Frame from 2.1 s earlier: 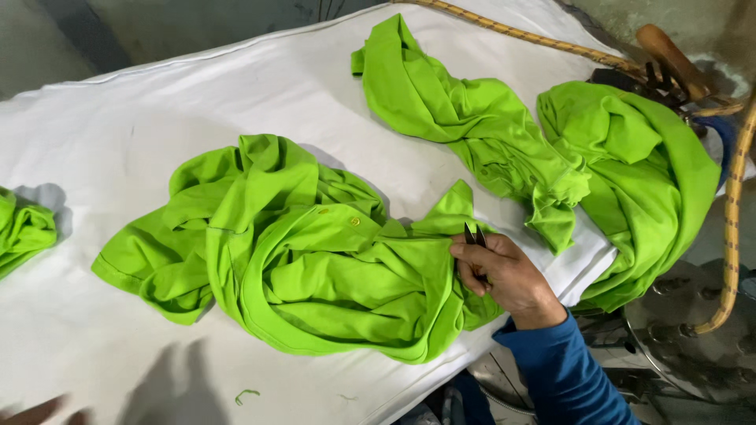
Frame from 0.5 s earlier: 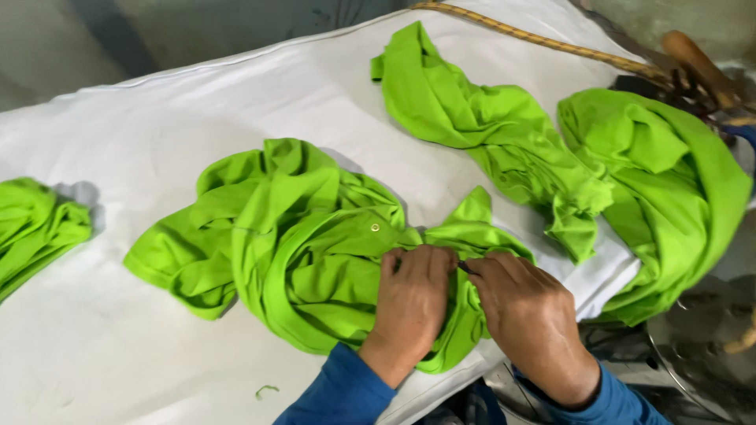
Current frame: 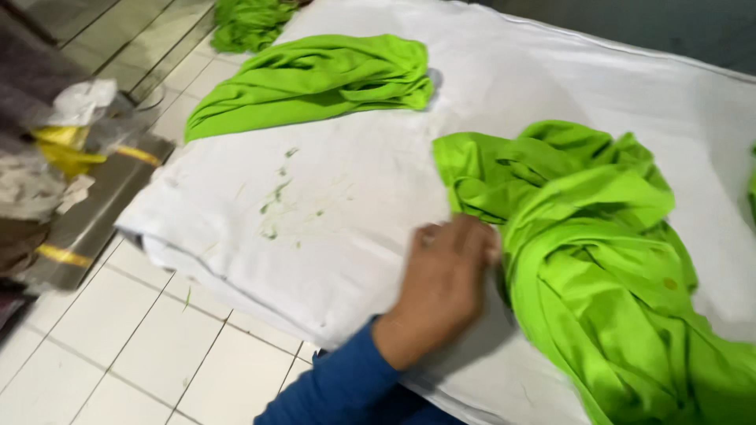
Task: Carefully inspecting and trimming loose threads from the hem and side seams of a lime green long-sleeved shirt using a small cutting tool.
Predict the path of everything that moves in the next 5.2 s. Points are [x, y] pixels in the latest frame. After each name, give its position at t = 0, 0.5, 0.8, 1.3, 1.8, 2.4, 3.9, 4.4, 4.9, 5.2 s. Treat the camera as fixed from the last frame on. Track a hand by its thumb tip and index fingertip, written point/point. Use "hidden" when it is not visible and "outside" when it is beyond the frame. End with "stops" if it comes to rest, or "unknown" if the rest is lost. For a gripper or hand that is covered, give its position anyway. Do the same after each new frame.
lime green shirt: [591, 254] [591, 254] [592, 265] [616, 264] [619, 260] [598, 296] hidden outside hidden hidden
lime green shirt: [751, 189] [751, 189] [751, 189] [751, 189] [751, 189] [751, 189] [751, 189] [751, 189] [751, 189] outside
small black thread snips: outside [735, 309] [720, 283] outside outside outside hidden hidden hidden outside
left hand: [479, 266]/[486, 262] [305, 203]/[282, 157] [606, 258]/[624, 202] [593, 208]/[588, 218] [581, 189]/[574, 215] outside/[573, 407] unknown

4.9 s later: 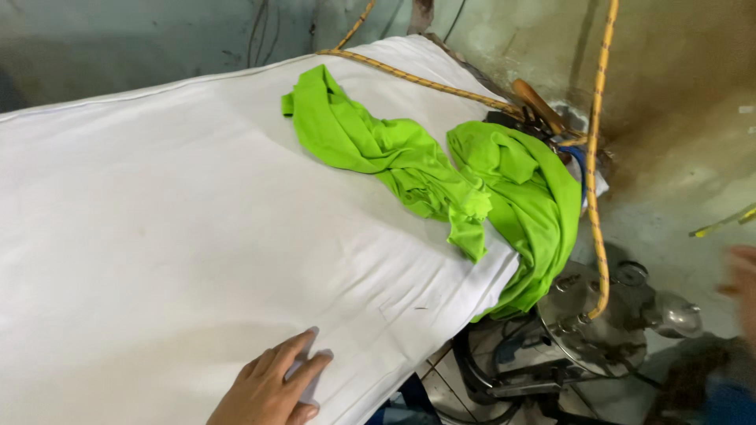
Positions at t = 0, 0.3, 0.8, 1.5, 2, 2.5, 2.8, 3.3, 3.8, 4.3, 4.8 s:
lime green shirt: [390, 153] [381, 147] [123, 249] [201, 258] [180, 258] [181, 269] [196, 270] [193, 270] [192, 266] [177, 269] [164, 270]
small black thread snips: hidden [422, 173] [209, 176] [290, 174] [255, 231] [298, 197] [284, 222] [298, 194] [247, 286] [216, 301] [181, 327]
left hand: [312, 417]/[327, 363] [262, 373]/[262, 329] [48, 348]/[19, 300] [26, 366]/[23, 332] [59, 328]/[58, 338] [17, 358]/[24, 368] [40, 377]/[27, 407] [94, 398]/[96, 405] [121, 423]/outside [100, 380]/[125, 373] [91, 374]/[124, 366]
right hand: [656, 245]/[655, 234] [425, 193]/[431, 166] [179, 208]/[171, 186] [288, 187]/[276, 167] [254, 261]/[215, 236] [278, 215]/[271, 215] [257, 234]/[251, 231] [274, 219]/[278, 217] [220, 304]/[211, 289] [203, 323]/[202, 325] [185, 341]/[178, 331]

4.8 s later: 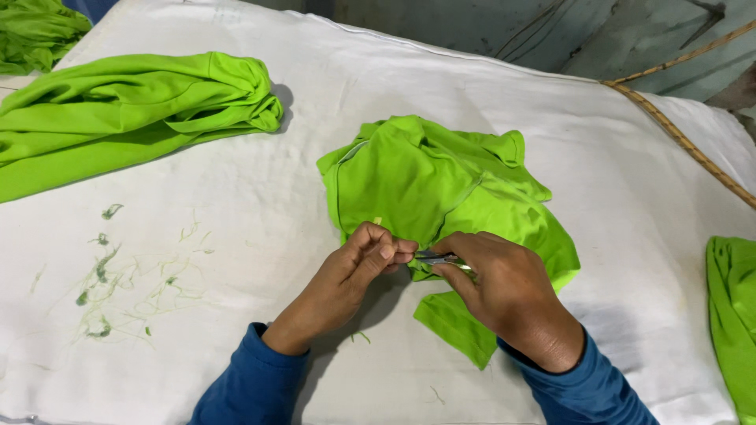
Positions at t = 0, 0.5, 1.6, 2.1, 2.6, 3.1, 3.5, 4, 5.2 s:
lime green shirt: [446, 207] [438, 209] [446, 228] [457, 228] [487, 226] [457, 217] [448, 221] [460, 210] [460, 218]
small black thread snips: [442, 259] [450, 248] [533, 293] [552, 292] [629, 247] [576, 227] [580, 222] [509, 286] [470, 299]
left hand: [390, 251]/[398, 259] [293, 251]/[290, 253] [401, 269]/[381, 285] [413, 282]/[405, 260] [463, 209]/[437, 133] [437, 262]/[427, 241] [428, 281]/[449, 248] [436, 286]/[440, 226] [422, 289]/[429, 242]
right hand: [438, 271]/[437, 260] [443, 266]/[444, 247] [502, 301]/[510, 293] [523, 290]/[524, 285] [603, 239]/[610, 222] [559, 223]/[559, 209] [563, 214]/[563, 206] [464, 280]/[470, 266] [438, 291]/[440, 281]

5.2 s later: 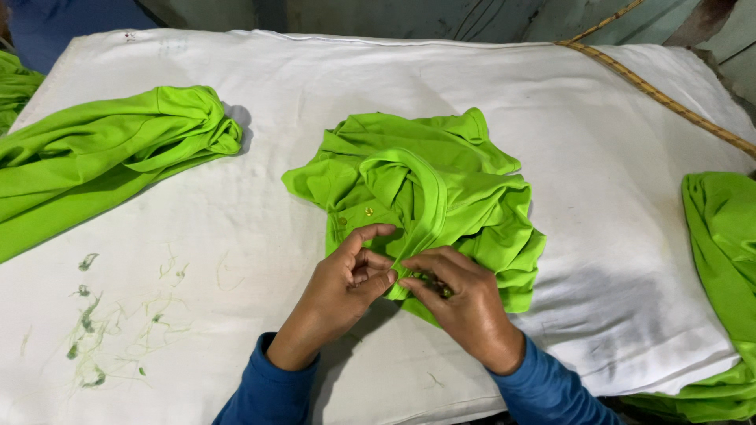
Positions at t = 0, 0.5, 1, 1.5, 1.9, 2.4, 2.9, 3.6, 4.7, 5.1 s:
small black thread snips: [437, 284] [444, 257] [441, 254] [422, 264] [425, 262] [479, 261] [491, 283] [475, 239] [467, 219] [492, 221]
left hand: [391, 284]/[392, 236] [393, 279]/[406, 260] [394, 271]/[397, 268] [388, 272]/[392, 266] [375, 261]/[380, 262] [408, 286]/[414, 282] [380, 286]/[389, 285] unknown
right hand: [406, 282]/[405, 273] [419, 272]/[413, 280] [419, 275]/[429, 239] [418, 278]/[420, 266] [420, 275]/[422, 267] [448, 265]/[456, 266] [457, 287]/[465, 281] [445, 247]/[452, 248] [439, 224]/[444, 223] [460, 225]/[465, 224]

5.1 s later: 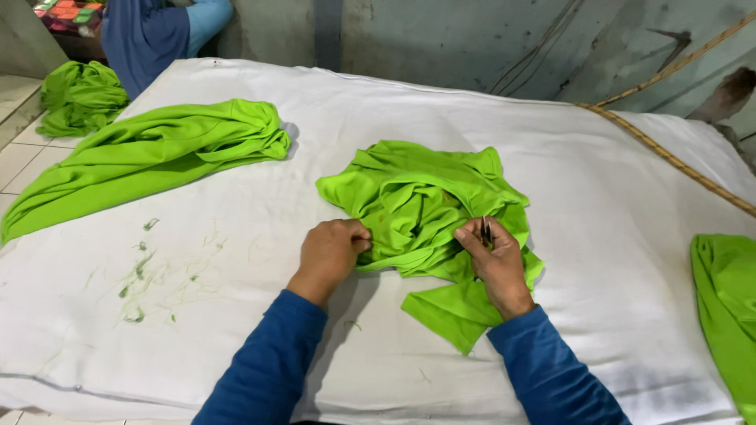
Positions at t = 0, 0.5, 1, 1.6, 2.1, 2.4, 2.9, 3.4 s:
small black thread snips: [487, 236] [480, 250] [421, 230] [406, 226] [463, 232] [514, 224] [482, 231] [441, 184]
left hand: [365, 251]/[366, 244] [328, 222]/[332, 223] [350, 217]/[353, 225] [354, 222]/[357, 229] [220, 241]/[216, 237] [132, 284]/[99, 244] [422, 288]/[424, 247] [399, 254]/[417, 228]
right hand: [458, 236]/[463, 237] [455, 247]/[459, 242] [404, 246]/[405, 219] [405, 238]/[405, 229] [456, 247]/[459, 234] [507, 239]/[508, 220] [468, 239]/[462, 216] [431, 191]/[424, 185]

